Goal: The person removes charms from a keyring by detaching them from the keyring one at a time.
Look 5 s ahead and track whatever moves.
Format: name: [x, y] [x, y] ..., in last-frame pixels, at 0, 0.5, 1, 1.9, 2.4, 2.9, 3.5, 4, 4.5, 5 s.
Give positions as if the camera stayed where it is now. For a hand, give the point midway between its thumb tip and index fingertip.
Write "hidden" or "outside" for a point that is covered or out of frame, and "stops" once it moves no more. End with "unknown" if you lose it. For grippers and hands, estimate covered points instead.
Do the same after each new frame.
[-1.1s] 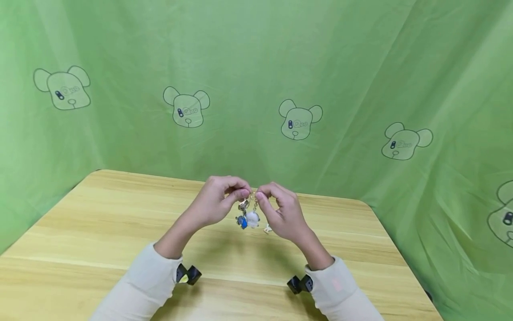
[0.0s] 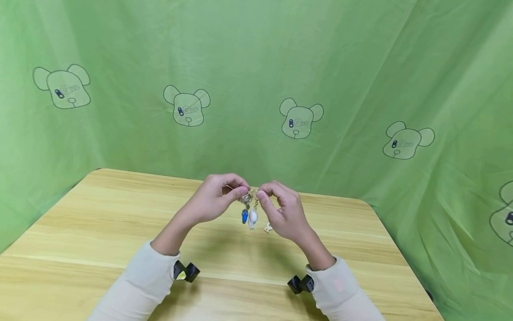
left hand: [261, 191] [262, 192] [264, 194] [267, 201] [266, 195] [264, 190] [263, 188] stops

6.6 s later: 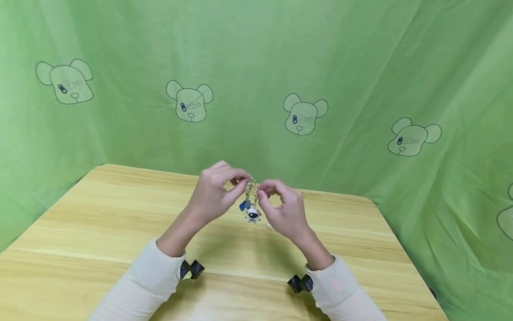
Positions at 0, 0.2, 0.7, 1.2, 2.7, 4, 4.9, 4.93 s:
keyring with key and blue elephant charm: [247, 195] [246, 195] [247, 194] [248, 195] [249, 197] [249, 201] [256, 200] [256, 199]
white astronaut charm: [252, 214] [252, 215] [258, 214] [269, 225] stops
right hand: [272, 190] [272, 190] [275, 193] [286, 205] [301, 210] [269, 196] [273, 192] [274, 192]

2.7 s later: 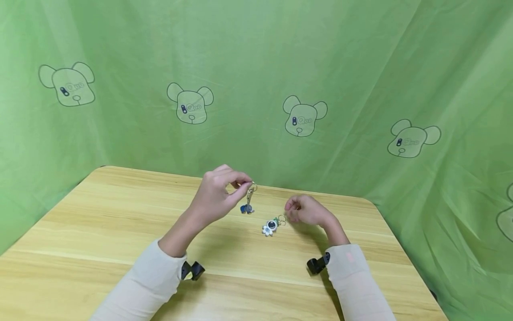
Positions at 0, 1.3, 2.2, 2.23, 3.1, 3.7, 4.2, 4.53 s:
keyring with key and blue elephant charm: [249, 198] [249, 202] [255, 201] stops
right hand: [301, 211] [268, 197] [273, 193] [273, 193] [277, 195] [276, 195] [276, 192] [272, 196]

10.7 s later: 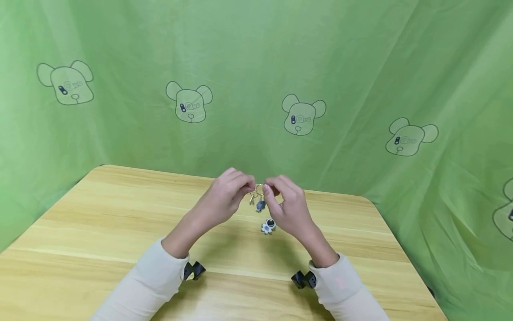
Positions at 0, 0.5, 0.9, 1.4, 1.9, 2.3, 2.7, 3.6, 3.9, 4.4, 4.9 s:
left hand: [266, 188] [269, 190] [270, 190] [275, 191] [275, 193] [275, 192] [273, 187] [270, 182] stops
right hand: [277, 188] [282, 192] [281, 193] [285, 189] [286, 189] [288, 188] [287, 189] [286, 190] [285, 191] stops

